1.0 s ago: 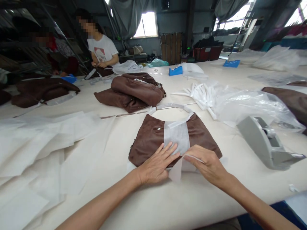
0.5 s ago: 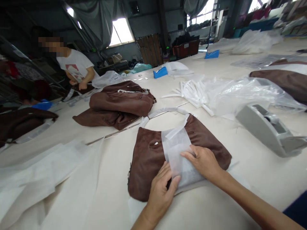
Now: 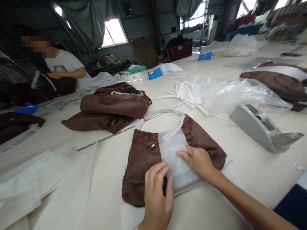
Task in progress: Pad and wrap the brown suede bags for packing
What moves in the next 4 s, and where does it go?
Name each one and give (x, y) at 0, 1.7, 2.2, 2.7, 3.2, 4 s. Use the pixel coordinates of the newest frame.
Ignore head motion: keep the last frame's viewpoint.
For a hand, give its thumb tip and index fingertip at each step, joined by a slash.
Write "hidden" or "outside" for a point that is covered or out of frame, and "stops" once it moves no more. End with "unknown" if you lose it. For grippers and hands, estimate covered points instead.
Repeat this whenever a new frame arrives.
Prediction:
long white wrapping sheet: (177, 160) (174, 148) (176, 152) (178, 156) stops
piece of clear tape: hidden hidden (306, 152) (243, 192) (174, 142) (182, 160)
left hand: (168, 178)/(169, 166) (181, 168)/(179, 151) unknown
right hand: (179, 152)/(186, 158) (288, 120)/(294, 128) (303, 143)/outside (237, 195)/(251, 204) (182, 145)/(185, 145) (193, 166)/(198, 167)

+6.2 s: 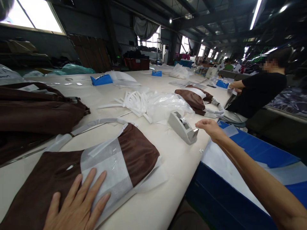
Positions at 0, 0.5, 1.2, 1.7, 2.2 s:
long white wrapping sheet: (106, 171) (107, 174) (110, 179) stops
piece of clear tape: hidden (200, 146) (95, 184) (85, 171) hidden
right hand: (195, 126)/(198, 129) (198, 139)/(201, 143) (98, 184)/(110, 183) (95, 172)/(100, 172) (85, 156)/(88, 149)

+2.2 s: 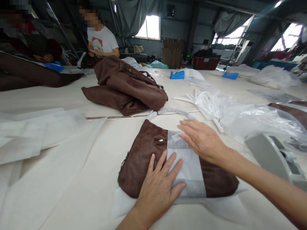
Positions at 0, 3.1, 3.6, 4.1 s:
brown suede handbag: (177, 161) hidden outside outside
long white wrapping sheet: (185, 164) hidden outside outside

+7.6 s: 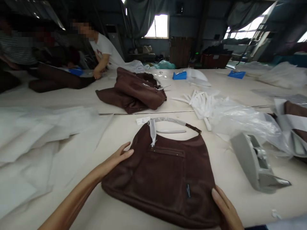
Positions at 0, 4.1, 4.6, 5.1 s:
brown suede handbag: (163, 176) (146, 167) (156, 157) (156, 157)
right hand: (212, 187)/(205, 179) (164, 153)/(167, 150) (222, 132)/(225, 127) (240, 126)/(232, 126)

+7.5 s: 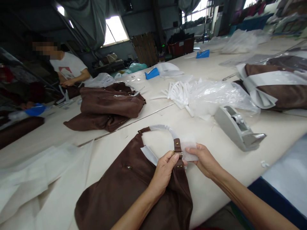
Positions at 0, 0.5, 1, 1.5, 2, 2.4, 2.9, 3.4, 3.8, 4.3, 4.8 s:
brown suede handbag: (141, 192) (141, 184) (140, 189) (137, 191) (137, 185) (137, 186) (138, 184) (135, 186) (132, 194) (131, 196) (127, 192)
small white padding sheet: (187, 151) (182, 148) (182, 150) (182, 152) (175, 151) (174, 152) (174, 151) (175, 153) (173, 153) (175, 154) (178, 151)
left hand: (180, 154)/(181, 159) (180, 156)/(172, 165) (174, 144)/(178, 150) (182, 143)/(178, 144) (177, 142)/(176, 145) (178, 145)/(174, 146) (173, 143)/(182, 144) (175, 143)/(182, 148) (174, 142)/(178, 150) (170, 147)/(180, 154) (180, 154)/(182, 159)
right hand: (186, 149)/(184, 148) (180, 156)/(180, 153) (182, 155)/(181, 146) (192, 148)/(185, 147) (179, 147)/(176, 152) (179, 147)/(176, 153) (179, 147)/(174, 152) (176, 152)/(173, 154) (174, 162)/(170, 155) (179, 160)/(179, 167) (182, 163)/(178, 169)

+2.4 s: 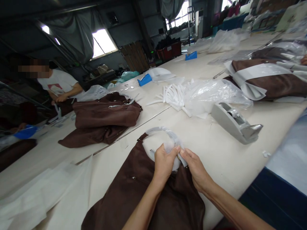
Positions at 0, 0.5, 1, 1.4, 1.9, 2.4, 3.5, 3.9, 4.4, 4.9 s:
brown suede handbag: (144, 198) (145, 196) (141, 199) (140, 207) (139, 210) (134, 206) (148, 171) (146, 173) (139, 200) (137, 198)
small white padding sheet: (177, 155) (177, 155) (178, 156) (176, 157) (179, 158) (181, 154) (185, 150) (184, 152) (186, 152) (186, 154)
piece of clear tape: hidden hidden hidden hidden hidden hidden (260, 124) (263, 147) (215, 156) (189, 156)
left hand: (180, 148)/(176, 150) (175, 147)/(184, 146) (177, 147)/(184, 150) (176, 146)/(180, 153) (172, 151)/(183, 157) (183, 157)/(186, 162) (187, 152)/(189, 160) (187, 153)/(189, 161) (186, 154)/(189, 161) (183, 155)/(190, 163)
right hand: (182, 150)/(180, 156) (181, 150)/(178, 156) (180, 156)/(177, 158) (179, 166)/(174, 159) (184, 163)/(184, 170) (187, 166)/(184, 172) (263, 122)/(264, 124) (258, 133)/(264, 139) (218, 154)/(222, 161) (188, 155)/(197, 160)

